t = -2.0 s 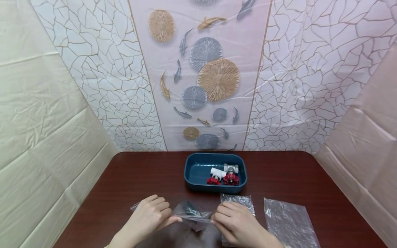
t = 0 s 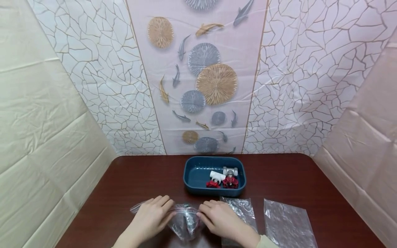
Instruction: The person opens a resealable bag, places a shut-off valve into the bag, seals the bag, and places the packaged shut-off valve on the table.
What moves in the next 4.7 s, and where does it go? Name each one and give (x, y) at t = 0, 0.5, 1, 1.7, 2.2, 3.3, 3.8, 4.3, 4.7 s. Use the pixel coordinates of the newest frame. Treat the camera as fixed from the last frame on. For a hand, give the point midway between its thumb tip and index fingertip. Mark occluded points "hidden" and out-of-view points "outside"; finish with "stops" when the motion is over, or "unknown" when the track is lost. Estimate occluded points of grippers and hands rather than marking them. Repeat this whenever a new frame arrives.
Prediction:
clear bag with dark green valve: (186, 220) (170, 210) stops
clear resealable bag: (240, 218) (240, 218) (240, 218) (237, 220) (236, 219) (236, 207) (231, 205) (224, 209) (223, 203)
left hand: (179, 208) (202, 207) (225, 218) (231, 242) (231, 243) (237, 212) (234, 207) unknown
right hand: (203, 214) (211, 207) unknown

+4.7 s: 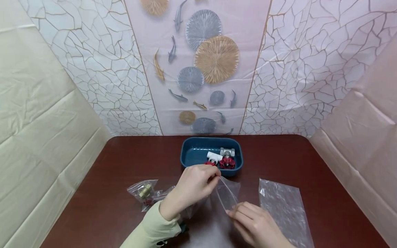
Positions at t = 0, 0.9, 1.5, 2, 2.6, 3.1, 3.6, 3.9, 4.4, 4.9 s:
clear resealable bag: (226, 195) (221, 197) (223, 203) stops
left hand: (223, 176) (222, 180) (225, 186) (225, 188) stops
right hand: (232, 217) (252, 198) (226, 157) (215, 151) (213, 158) (210, 156) (210, 159) (210, 159) (211, 164) (213, 156)

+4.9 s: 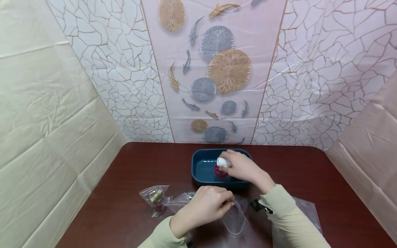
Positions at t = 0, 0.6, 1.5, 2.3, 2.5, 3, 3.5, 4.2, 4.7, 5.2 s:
clear resealable bag: (234, 214) (234, 210) (233, 204) (231, 203) (232, 204) (234, 213) (232, 214) (234, 215) (237, 214) (240, 207)
white valve with red handwheel: (222, 167) (232, 158) (240, 194) (235, 202) (234, 204) (233, 210) (235, 211) (239, 215) stops
right hand: (223, 164) (238, 159) (246, 198) (239, 204) (238, 205) (236, 209) (237, 208) (240, 212) (242, 212) (247, 208)

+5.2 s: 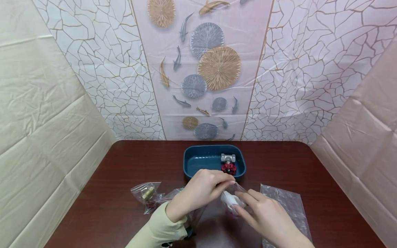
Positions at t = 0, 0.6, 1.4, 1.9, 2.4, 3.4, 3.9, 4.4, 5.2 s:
clear resealable bag: (231, 200) (231, 197) (230, 198) (234, 197) (233, 200) (230, 202) (231, 202) (231, 202) (242, 203)
left hand: (238, 182) (237, 180) (236, 183) (233, 193) (225, 195) (221, 193) (220, 193) (219, 194) (246, 199)
right hand: (238, 201) (241, 197) (245, 195) (252, 195) (254, 200) (252, 201) (254, 200) (254, 201) (249, 202)

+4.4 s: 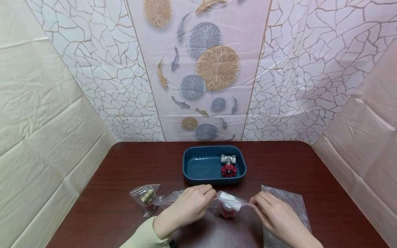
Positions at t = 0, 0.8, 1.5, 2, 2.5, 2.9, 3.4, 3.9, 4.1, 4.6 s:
clear resealable bag: (230, 205) (242, 205) (243, 205) (242, 205) (237, 205) (232, 205) (230, 205) stops
left hand: (219, 197) (245, 201) (246, 200) (242, 200) (235, 199) (226, 196) (217, 195) (215, 197) (217, 198) (220, 198)

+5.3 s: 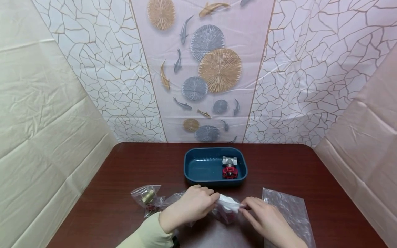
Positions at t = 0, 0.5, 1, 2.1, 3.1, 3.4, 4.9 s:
clear resealable bag: (228, 209) (229, 211) (227, 200) (226, 198) (221, 196) stops
white valve with red handwheel: (228, 208) (228, 212) (227, 199) (226, 198) (223, 195) stops
left hand: (220, 201) (221, 195) (219, 186) (217, 188) (269, 204) (274, 238) (271, 228)
right hand: (243, 208) (246, 204) (245, 191) (240, 187) (302, 211) (298, 234) unknown

